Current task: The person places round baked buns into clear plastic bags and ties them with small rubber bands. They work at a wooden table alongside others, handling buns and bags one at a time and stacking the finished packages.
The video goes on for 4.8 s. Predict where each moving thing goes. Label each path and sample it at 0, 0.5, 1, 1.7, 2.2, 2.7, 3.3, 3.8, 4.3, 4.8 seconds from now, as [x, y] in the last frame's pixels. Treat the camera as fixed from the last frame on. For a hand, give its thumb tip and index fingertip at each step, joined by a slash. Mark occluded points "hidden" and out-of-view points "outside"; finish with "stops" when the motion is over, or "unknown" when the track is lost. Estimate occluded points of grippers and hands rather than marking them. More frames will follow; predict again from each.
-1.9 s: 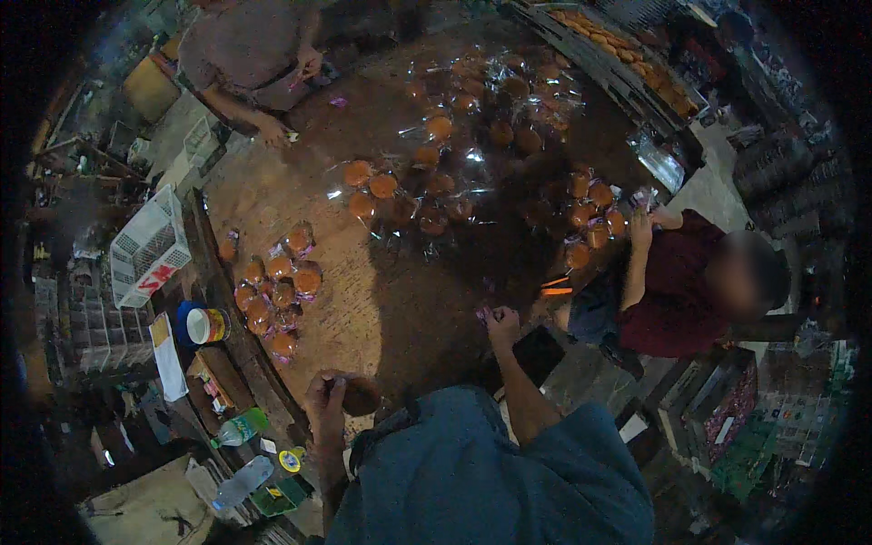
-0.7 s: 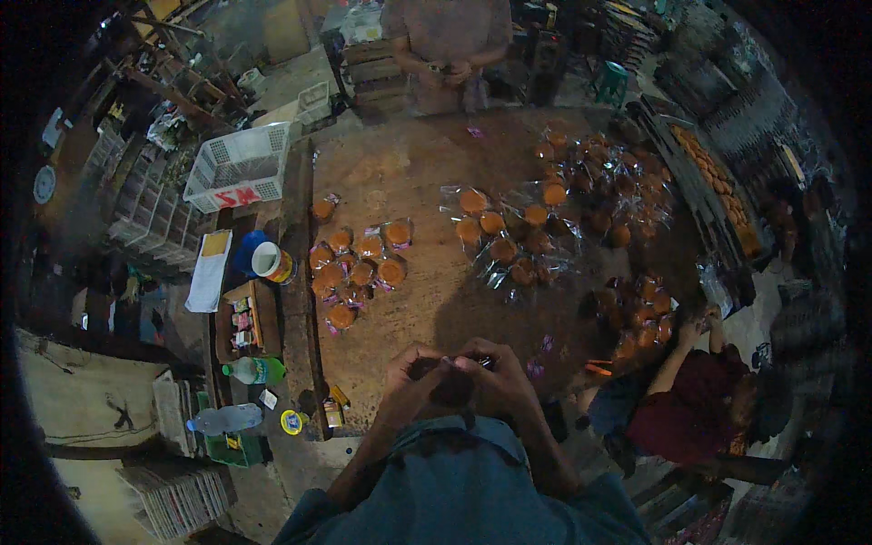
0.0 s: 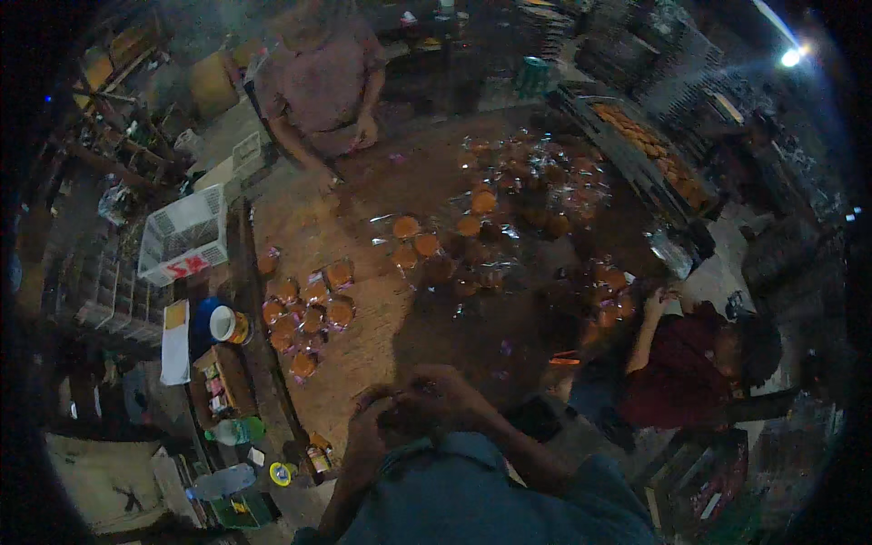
round bun in clear bag: [405, 416] [426, 400] [422, 393] [296, 262] stops
round bun in clear bag: [467, 285] [467, 285] [467, 285] [465, 293] [425, 378] [415, 387] [414, 399] [412, 417] [421, 407] [417, 406]
small metal stapler: [426, 387] [475, 349] [470, 347] hidden hidden [450, 353] [441, 378] [429, 381] [439, 372] [433, 374]
left hand: [391, 398]/[395, 392] [414, 386]/[412, 376] [433, 387]/[432, 372] [360, 369]/[348, 352] [402, 385]/[392, 366] [393, 366]/[407, 367] [392, 371]/[394, 357] [404, 380]/[398, 376] [408, 386]/[404, 374] [402, 384]/[400, 375]
right hand: [404, 400]/[407, 394] [464, 333]/[464, 325] [457, 328]/[449, 346] [462, 318]/[466, 311] [432, 352]/[424, 346] [431, 350]/[435, 352] [417, 382]/[422, 368] [411, 382]/[405, 376] [418, 371]/[420, 369] [411, 376]/[409, 372]

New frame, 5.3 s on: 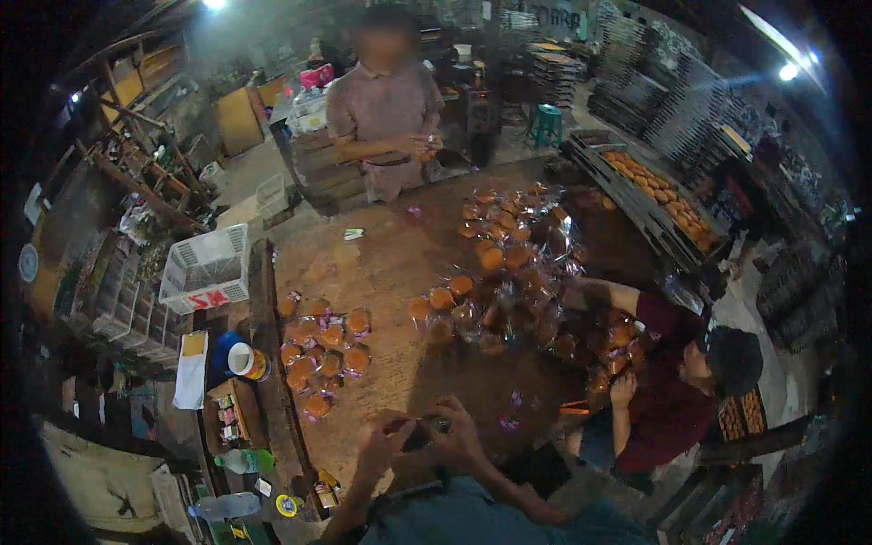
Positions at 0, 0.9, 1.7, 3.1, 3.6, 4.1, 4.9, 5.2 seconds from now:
round bun in clear bag: [416, 439] [356, 461] [413, 439] [325, 364] hidden hidden hidden hidden
round bun in clear bag: hidden [458, 382] [458, 382] [458, 382] [454, 380] [427, 438] [411, 450] [400, 451]
small metal stapler: [440, 424] hidden [444, 424] [494, 383] hidden hidden [436, 414] [429, 423]
small pink label: hidden [515, 406] [411, 423] hidden hidden hidden hidden hidden
left hand: [407, 428]/[405, 423] [339, 448]/[339, 447] [404, 424]/[404, 416] [341, 381]/[318, 364] [394, 444]/[388, 430] [404, 433]/[393, 408] [376, 427]/[388, 424] [377, 429]/[378, 414]
right hand: [423, 422]/[428, 416] [515, 405]/[528, 408] [423, 422]/[419, 416] [489, 370]/[490, 377] [459, 392]/[470, 383] [449, 427]/[443, 423] [416, 407]/[415, 404] [409, 428]/[407, 419]

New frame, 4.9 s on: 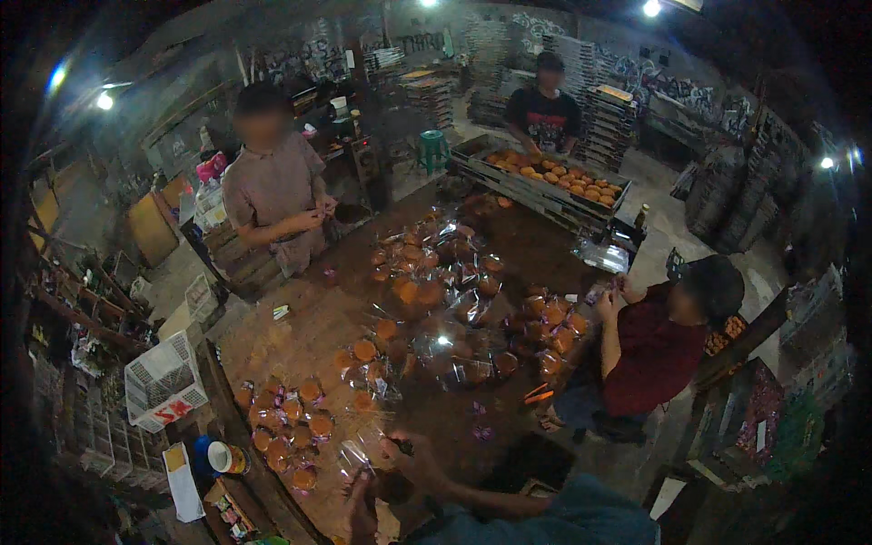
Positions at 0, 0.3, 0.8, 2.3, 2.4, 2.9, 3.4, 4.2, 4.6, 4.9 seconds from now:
round bun in clear bag: [391, 484] [378, 488] [389, 497] [351, 520] [355, 518] [341, 533] [358, 532] [364, 516] [366, 523] [383, 517]
small metal stapler: [402, 446] [399, 455] [394, 472] hidden hidden hidden hidden [376, 507] [360, 523] [371, 499]
small pink label: hidden hidden hidden hidden hidden hidden [487, 431] [344, 505] [336, 514] [351, 509]
left hand: [357, 476]/[367, 470] [357, 477]/[354, 464] [368, 486]/[365, 480] [339, 511]/[341, 505] [340, 507]/[346, 504] [336, 523]/[338, 522] [352, 523]/[354, 520] [344, 510]/[338, 493] [335, 521]/[336, 513] [350, 514]/[344, 503]
right hand: [381, 445]/[380, 443] [379, 464]/[375, 457] [381, 478]/[377, 475] [348, 509]/[349, 499] [368, 500]/[371, 489] [489, 449]/[493, 446] [484, 433]/[490, 427] [356, 507]/[348, 496] [346, 517]/[338, 510] [361, 494]/[363, 494]

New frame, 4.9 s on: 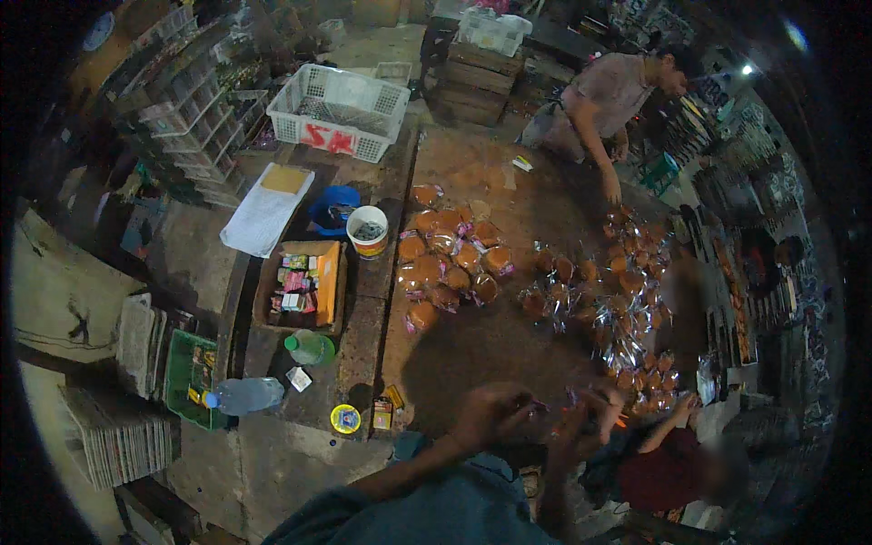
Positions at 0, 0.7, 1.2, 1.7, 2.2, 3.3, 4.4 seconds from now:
round bun in clear bag: [525, 424] [495, 397] [484, 303] stops
round bun in clear bag: [534, 302] [534, 302] [534, 302] [527, 296] [525, 405] [525, 423] [554, 397]
small metal stapler: [579, 413] [588, 430] [558, 428] [546, 442] hidden [555, 412] [555, 396]
left hand: [529, 408]/[531, 394] [516, 380]/[520, 374] [488, 381]/[487, 369] [514, 319]/[517, 295] [523, 399]/[517, 389] [526, 396]/[527, 388] [534, 387]/[543, 376]
right hand: [575, 403]/[570, 402] [612, 417]/[592, 421] [557, 417]/[552, 416] [541, 429]/[538, 430] [539, 408]/[537, 408] [533, 408]/[535, 392] [541, 385]/[539, 380]

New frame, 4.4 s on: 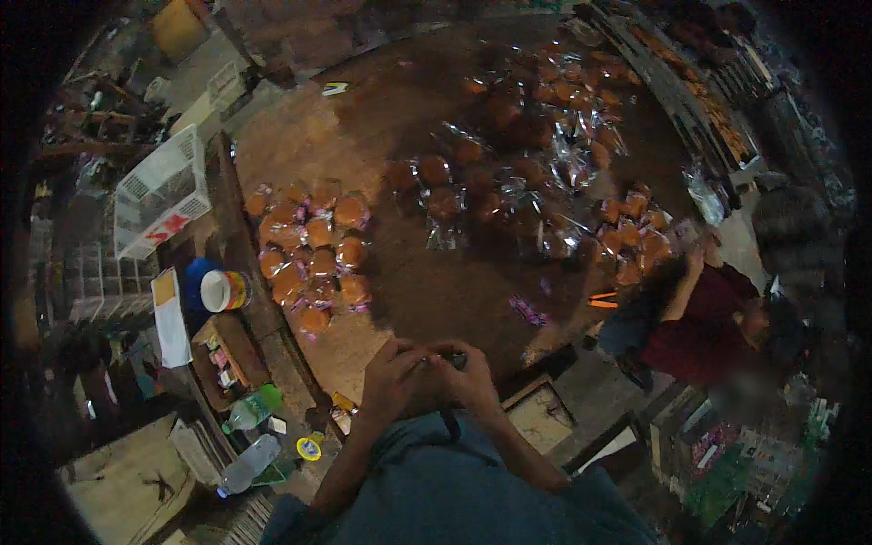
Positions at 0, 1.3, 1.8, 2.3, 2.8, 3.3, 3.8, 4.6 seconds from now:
round bun in clear bag: [429, 386] [393, 381] [392, 386] [430, 399] [404, 424] [400, 416] [400, 417] [398, 448]
small metal stapler: [456, 360] hidden hidden hidden [446, 401] [439, 394] [437, 396] [487, 368]
small pink label: hidden hidden [529, 288] [428, 364] [413, 387] [409, 384] [404, 381] [413, 411]
left hand: [420, 366]/[423, 349] [375, 359]/[376, 355] [377, 366]/[380, 363] [422, 374]/[423, 359] [408, 392]/[406, 381] [405, 383]/[405, 371] [407, 391]/[406, 376] [410, 418]/[401, 405]
right hand: [429, 358]/[429, 349] [523, 299]/[531, 299] [528, 285]/[540, 287] [440, 370]/[444, 359] [425, 393]/[427, 389] [419, 375]/[414, 366] [416, 394]/[411, 379] [473, 370]/[485, 364]

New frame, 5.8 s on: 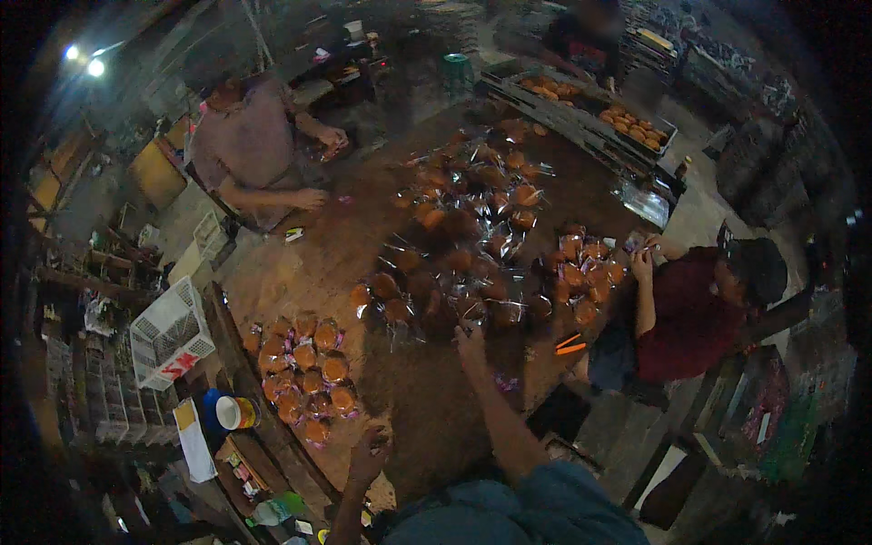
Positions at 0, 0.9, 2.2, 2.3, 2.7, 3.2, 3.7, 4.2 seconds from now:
round bun in clear bag: [471, 311] [405, 474] [371, 472] [367, 472] [366, 478] [361, 474] [392, 474] [395, 449]
small metal stapler: hidden [436, 453] [391, 456] [390, 457] [378, 456] [381, 460] [409, 448] hidden
left hand: [390, 450]/[378, 429] [392, 469]/[399, 462] [355, 472]/[353, 457] [351, 467]/[350, 454] [350, 464]/[347, 453] [353, 464]/[351, 455] [382, 464]/[381, 452] [383, 440]/[379, 432]
right hand: [458, 327]/[459, 321] [410, 453]/[416, 450] [374, 468]/[373, 451] [373, 466]/[372, 451] [360, 463]/[355, 446] [364, 466]/[363, 457] [390, 449]/[395, 442] [403, 431]/[402, 423]

